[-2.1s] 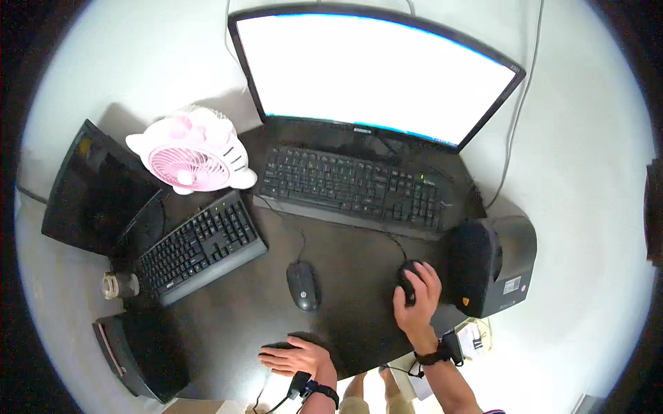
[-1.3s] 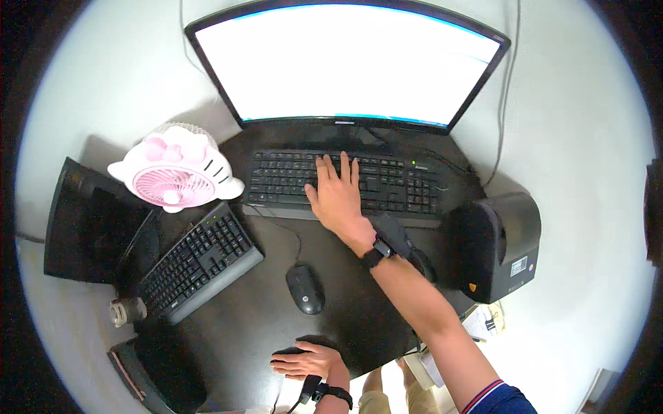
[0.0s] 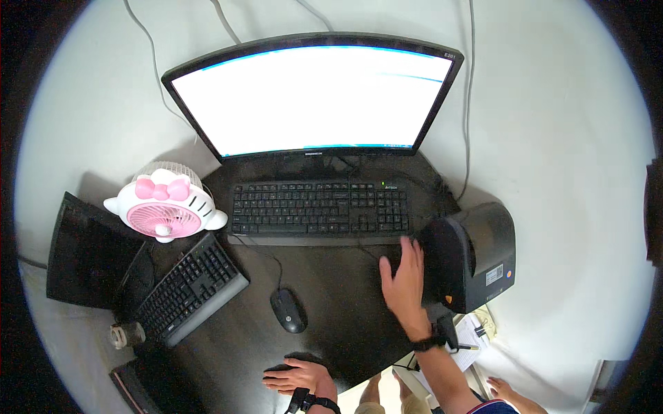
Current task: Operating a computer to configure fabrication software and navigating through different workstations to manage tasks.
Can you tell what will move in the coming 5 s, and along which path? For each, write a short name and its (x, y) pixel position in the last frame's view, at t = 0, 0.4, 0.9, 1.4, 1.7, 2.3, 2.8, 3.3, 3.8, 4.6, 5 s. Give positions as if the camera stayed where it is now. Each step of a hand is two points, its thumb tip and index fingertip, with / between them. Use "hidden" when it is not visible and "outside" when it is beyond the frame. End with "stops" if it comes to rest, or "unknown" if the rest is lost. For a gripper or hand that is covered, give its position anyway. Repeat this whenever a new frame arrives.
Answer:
right hand: (382, 264)/(405, 242) (384, 300)/(388, 281) (386, 296)/(386, 280) (386, 296)/(387, 280) (387, 295)/(388, 278) (368, 289)/(372, 272) (375, 291)/(376, 273) (388, 297)/(388, 281) (391, 299)/(392, 284) (389, 293)/(392, 278) (387, 291)/(389, 276)

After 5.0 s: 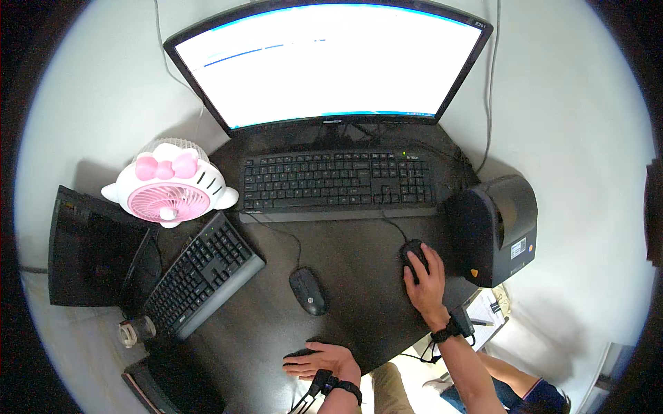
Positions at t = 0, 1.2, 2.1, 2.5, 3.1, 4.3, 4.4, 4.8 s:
plain black wired mouse: (414, 258) hidden (410, 258) (412, 257) (416, 256) (414, 265) (414, 268) (431, 335)

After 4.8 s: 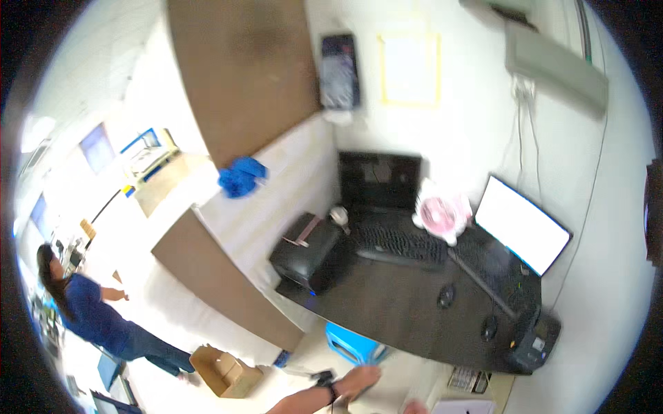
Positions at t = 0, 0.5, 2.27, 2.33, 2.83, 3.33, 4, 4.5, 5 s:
left hand: (374, 372)/(372, 368) outside (123, 391)/(125, 395) (113, 377)/(117, 379) (102, 346)/(104, 347) (97, 326)/(99, 326) (81, 318)/(83, 319) (73, 327)/(75, 327) (62, 333)/(65, 334)
right hand: (406, 406)/(408, 402) outside (174, 332)/(175, 336) (172, 338)/(173, 342) (128, 291)/(127, 291) (111, 277)/(112, 277) (89, 276)/(89, 276) (87, 283)/(88, 282) (73, 296)/(73, 296)

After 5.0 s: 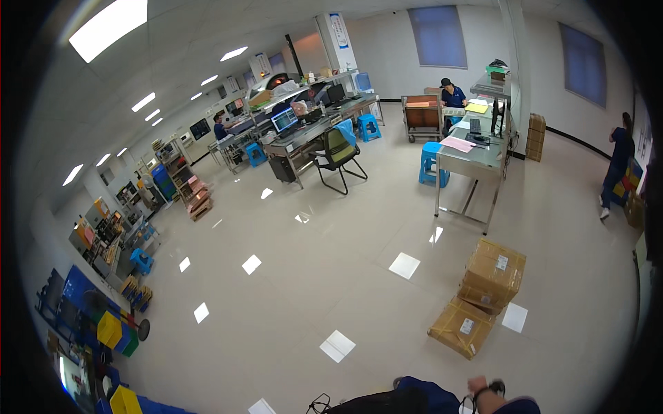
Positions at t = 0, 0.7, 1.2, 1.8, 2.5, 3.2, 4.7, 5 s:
left hand: (311, 402)/(317, 401) (298, 269)/(302, 270) (326, 208)/(326, 214) (359, 155)/(360, 156) (437, 123)/(438, 126) (455, 138)/(462, 140) (467, 138)/(476, 137) (468, 138)/(476, 136)
right hand: (465, 377)/(466, 374) (442, 327)/(437, 330) (411, 202)/(412, 205) (426, 182)/(427, 183) (455, 140)/(456, 142) (478, 151)/(481, 150) stops

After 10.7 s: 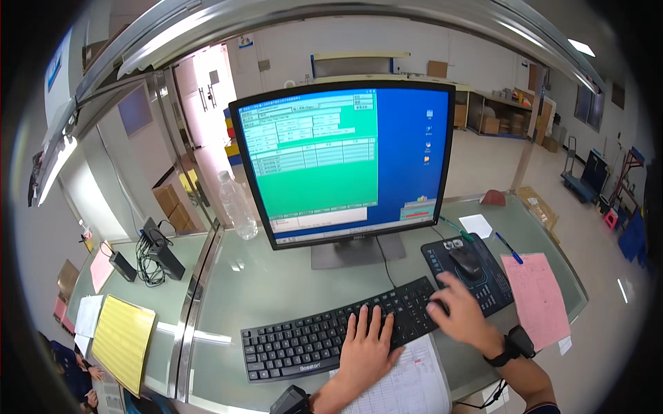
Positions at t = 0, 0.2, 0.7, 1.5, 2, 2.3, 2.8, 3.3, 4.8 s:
left hand: (400, 347)/(388, 313) (402, 349)/(389, 316) (401, 350)/(389, 316) (403, 356)/(400, 324) (402, 353)/(401, 322) (399, 358)/(395, 325) (397, 352)/(384, 317) (385, 359)/(366, 318) unknown
right hand: (430, 309)/(435, 298) (455, 271)/(461, 254) (458, 269)/(460, 252) (456, 267)/(459, 251) (457, 267)/(460, 251) (457, 264)/(460, 249) (459, 263)/(461, 248) (459, 262)/(462, 246) (457, 267)/(460, 250)

